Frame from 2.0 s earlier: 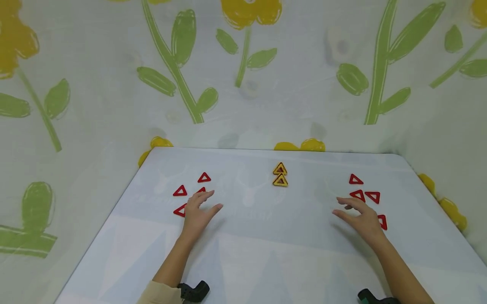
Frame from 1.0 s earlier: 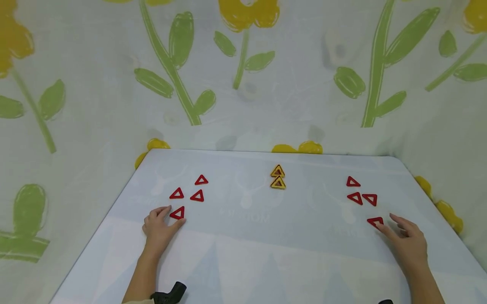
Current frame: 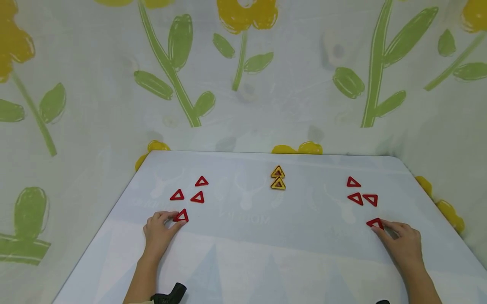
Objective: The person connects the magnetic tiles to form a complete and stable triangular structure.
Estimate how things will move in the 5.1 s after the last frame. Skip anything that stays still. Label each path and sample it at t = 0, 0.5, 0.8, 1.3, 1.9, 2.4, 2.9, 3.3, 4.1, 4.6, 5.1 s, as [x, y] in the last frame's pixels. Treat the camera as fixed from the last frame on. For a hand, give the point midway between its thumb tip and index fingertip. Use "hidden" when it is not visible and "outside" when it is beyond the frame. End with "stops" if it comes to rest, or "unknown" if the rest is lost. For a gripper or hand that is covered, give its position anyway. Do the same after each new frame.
red triangular magnetic tile: [182, 216] [185, 217] [187, 218] [194, 217] [198, 216] [204, 215] [212, 214] [217, 213] [226, 212] [232, 212] [239, 213]
red triangular magnetic tile: [376, 224] [372, 225] [365, 225] [359, 224] [350, 224] [340, 224] [329, 221] [320, 220] [312, 218] [309, 217] [306, 217]
left hand: [178, 219] [180, 219] [182, 220] [189, 219] [194, 219] [201, 218] [207, 216] [213, 215] [223, 214] [229, 214] [236, 214]
right hand: [378, 226] [374, 227] [367, 227] [360, 227] [350, 227] [341, 225] [329, 222] [321, 220] [313, 220] [310, 220] [305, 219]

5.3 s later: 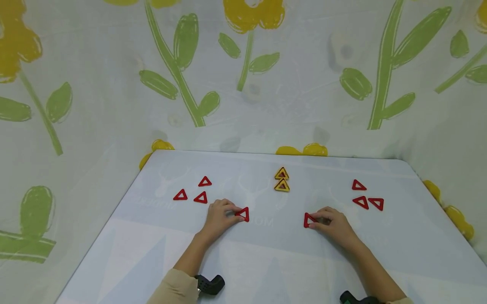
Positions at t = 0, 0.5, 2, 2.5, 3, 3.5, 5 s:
red triangular magnetic tile: [244, 215] [251, 215] [271, 217] stops
red triangular magnetic tile: [309, 220] [305, 220] [293, 219] [288, 218] stops
left hand: [242, 216] [248, 216] [270, 219] stops
right hand: [308, 222] [305, 221] [292, 220] [286, 220] [283, 220] [288, 219] [353, 202]

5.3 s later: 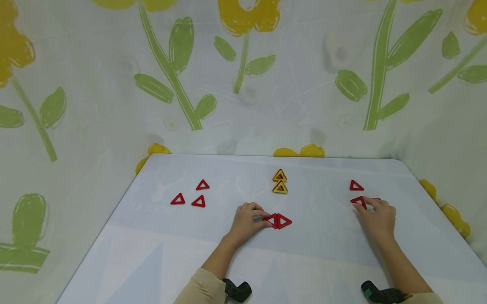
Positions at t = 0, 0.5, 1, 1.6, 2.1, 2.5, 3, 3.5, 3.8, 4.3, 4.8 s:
red triangular magnetic tile: [359, 202] [359, 202] [355, 202] [347, 205] [339, 206] [330, 208] [320, 209] [313, 211] [307, 213] [298, 215] [292, 215]
right hand: [360, 203] [361, 204] [358, 204] [349, 205] [340, 208] [331, 209] [321, 210] [313, 212] [307, 214] [299, 216] [292, 217]

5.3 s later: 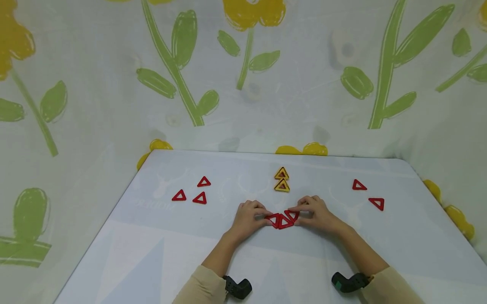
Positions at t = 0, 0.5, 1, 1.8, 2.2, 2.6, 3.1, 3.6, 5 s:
red triangular magnetic tile: [358, 185] [358, 185] [358, 185] [358, 185] [358, 185] [359, 186] [358, 185] [354, 188] [344, 197]
right hand: [291, 217] [290, 218] [303, 213] [335, 199] [349, 195] [358, 188] [357, 186] [353, 188] [344, 197]

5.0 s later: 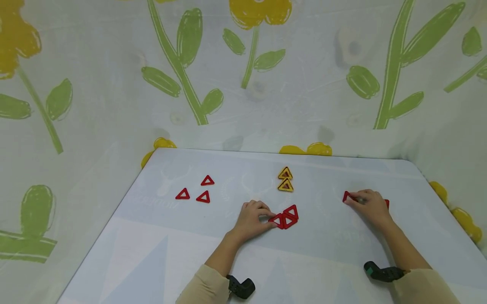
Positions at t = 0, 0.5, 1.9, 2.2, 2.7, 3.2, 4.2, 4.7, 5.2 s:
red triangular magnetic tile: [278, 220] [278, 220] [278, 220] [278, 221] [278, 222] [280, 223] [281, 234] [283, 239] [288, 238]
red triangular magnetic tile: [292, 212] [292, 211] [291, 211] [291, 211] [291, 211] [290, 211] [284, 216] [280, 218] [278, 219]
red triangular magnetic tile: [348, 198] [346, 202] [328, 217] [322, 219] [313, 223] [305, 225] [299, 227] [299, 227] [297, 221]
right hand: [349, 198] [346, 204] [327, 219] [321, 221] [312, 225] [303, 227] [298, 229] [296, 230] [302, 225]

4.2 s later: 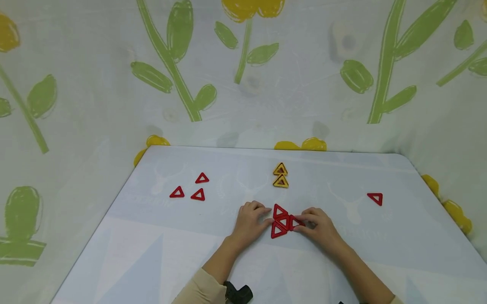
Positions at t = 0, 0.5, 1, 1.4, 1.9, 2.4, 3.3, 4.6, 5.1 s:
red triangular magnetic tile: [277, 231] [279, 235] [284, 234] [284, 234] [283, 235] [283, 235] [282, 235] [294, 226] [294, 226]
red triangular magnetic tile: [279, 212] [276, 215] [274, 215] [274, 215] [274, 216] [277, 217] [279, 219] [280, 225] [281, 224]
red triangular magnetic tile: [294, 223] [294, 223] [292, 217] [292, 217] [290, 217] [290, 218] [285, 218] stops

